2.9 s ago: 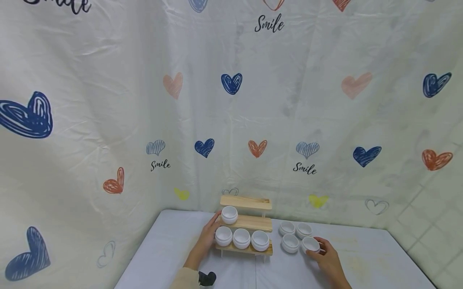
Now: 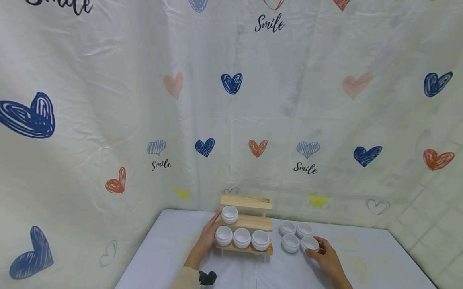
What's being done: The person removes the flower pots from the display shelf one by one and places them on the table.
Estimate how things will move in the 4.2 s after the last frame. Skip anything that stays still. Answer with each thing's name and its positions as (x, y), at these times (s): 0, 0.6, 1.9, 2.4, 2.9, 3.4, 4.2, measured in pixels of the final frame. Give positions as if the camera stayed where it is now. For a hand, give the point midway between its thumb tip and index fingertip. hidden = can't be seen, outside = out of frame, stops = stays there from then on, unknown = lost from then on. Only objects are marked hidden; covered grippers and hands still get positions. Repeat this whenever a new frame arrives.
right hand: (316, 244) (316, 244) (322, 246) (326, 249) (304, 238) (274, 225) (246, 216)

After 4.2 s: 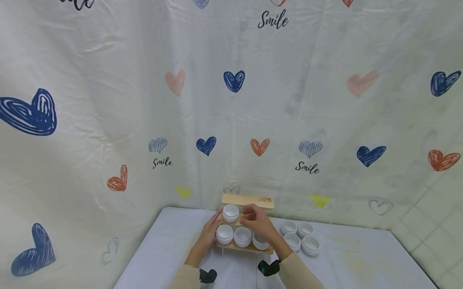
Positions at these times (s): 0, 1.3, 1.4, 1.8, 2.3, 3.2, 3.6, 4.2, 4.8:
small white ceramic flower pot: (231, 213) (231, 213) (231, 213) (232, 213) (234, 214) (240, 214) (247, 214) (260, 221) (270, 228)
right hand: (247, 215) (238, 214) (238, 214) (240, 214) (241, 215) (246, 212) (252, 213) (266, 221) (277, 229)

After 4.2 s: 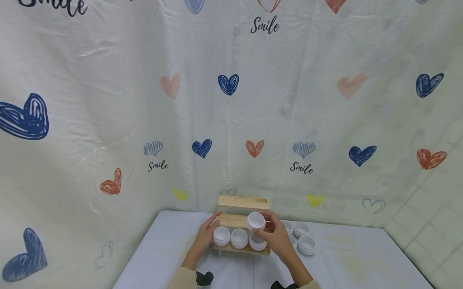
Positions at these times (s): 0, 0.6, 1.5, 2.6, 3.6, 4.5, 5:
small white ceramic flower pot: (256, 222) (267, 229) (278, 240) (286, 247) (292, 254) (291, 257) (292, 258)
right hand: (261, 222) (273, 230) (284, 240) (293, 248) (298, 254) (297, 258) (298, 259)

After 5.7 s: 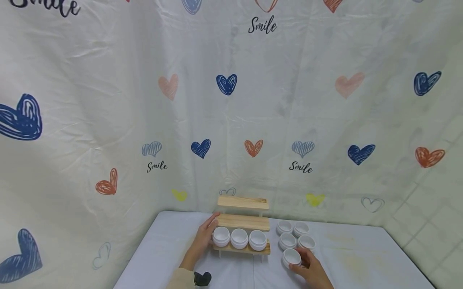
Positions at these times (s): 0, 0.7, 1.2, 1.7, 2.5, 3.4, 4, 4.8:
right hand: (297, 258) (298, 259) (297, 259) (302, 255) (285, 245) (269, 240) (267, 243) (264, 241)

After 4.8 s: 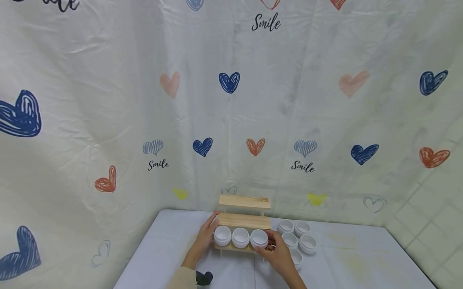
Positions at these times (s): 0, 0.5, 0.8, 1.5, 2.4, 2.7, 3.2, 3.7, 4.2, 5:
small white ceramic flower pot: (259, 239) (259, 239) (259, 239) (261, 239) (264, 238) (266, 239) (269, 240) (275, 242) (282, 243) (289, 245)
right hand: (265, 241) (265, 241) (266, 241) (267, 241) (270, 239) (272, 240) (275, 241) (282, 243) (289, 244) (295, 247)

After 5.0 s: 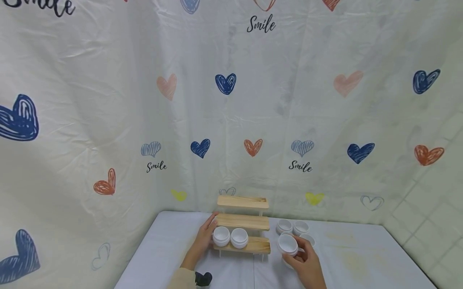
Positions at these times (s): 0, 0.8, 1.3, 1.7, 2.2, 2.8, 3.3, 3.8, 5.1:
small white ceramic flower pot: (287, 244) (297, 245) (301, 247) (307, 248) (312, 250) (314, 254) (313, 257) stops
right hand: (293, 246) (303, 247) (308, 248) (315, 249) (320, 251) (321, 253) (320, 257) (320, 259) (318, 261)

